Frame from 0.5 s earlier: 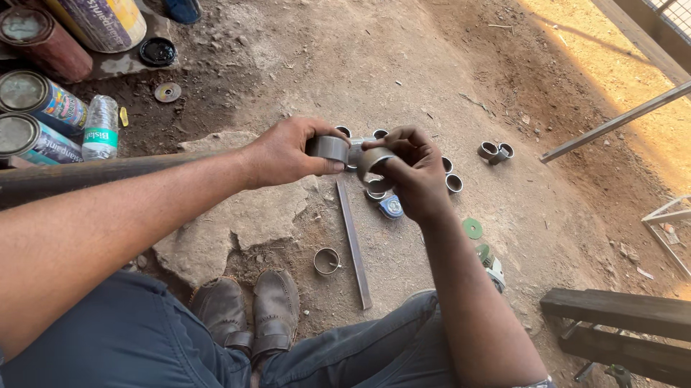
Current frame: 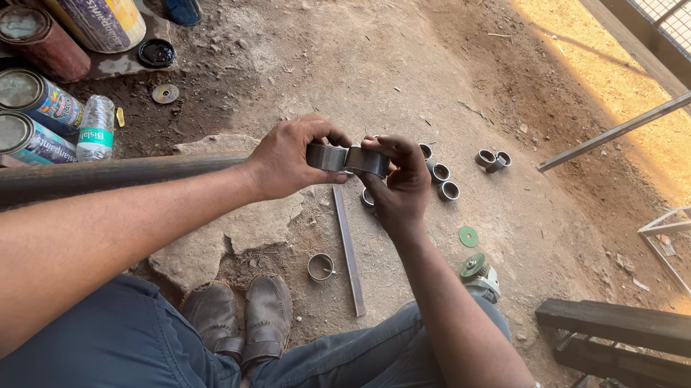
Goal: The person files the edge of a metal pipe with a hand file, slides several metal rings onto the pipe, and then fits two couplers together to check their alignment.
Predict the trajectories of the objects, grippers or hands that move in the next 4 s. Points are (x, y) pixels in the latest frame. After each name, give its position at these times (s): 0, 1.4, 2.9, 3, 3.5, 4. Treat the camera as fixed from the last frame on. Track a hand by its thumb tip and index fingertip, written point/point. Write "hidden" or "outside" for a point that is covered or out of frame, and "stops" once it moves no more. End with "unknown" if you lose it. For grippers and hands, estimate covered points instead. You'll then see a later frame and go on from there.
short steel pipe ring: (327, 157) (344, 170) (345, 166) (348, 167) (348, 164) (310, 306)
short steel pipe ring: (368, 162) (390, 175) (402, 177) (406, 177) (406, 178) (359, 210)
left hand: (346, 181)/(341, 147) (364, 188)/(363, 156) (358, 223)/(356, 104) (358, 223)/(352, 98) (365, 216)/(346, 89) (330, 194)/(323, 188)
right hand: (357, 171)/(382, 141) (386, 191)/(397, 160) (447, 172)/(417, 154) (453, 173)/(418, 153) (449, 173)/(412, 152) (389, 191)/(352, 179)

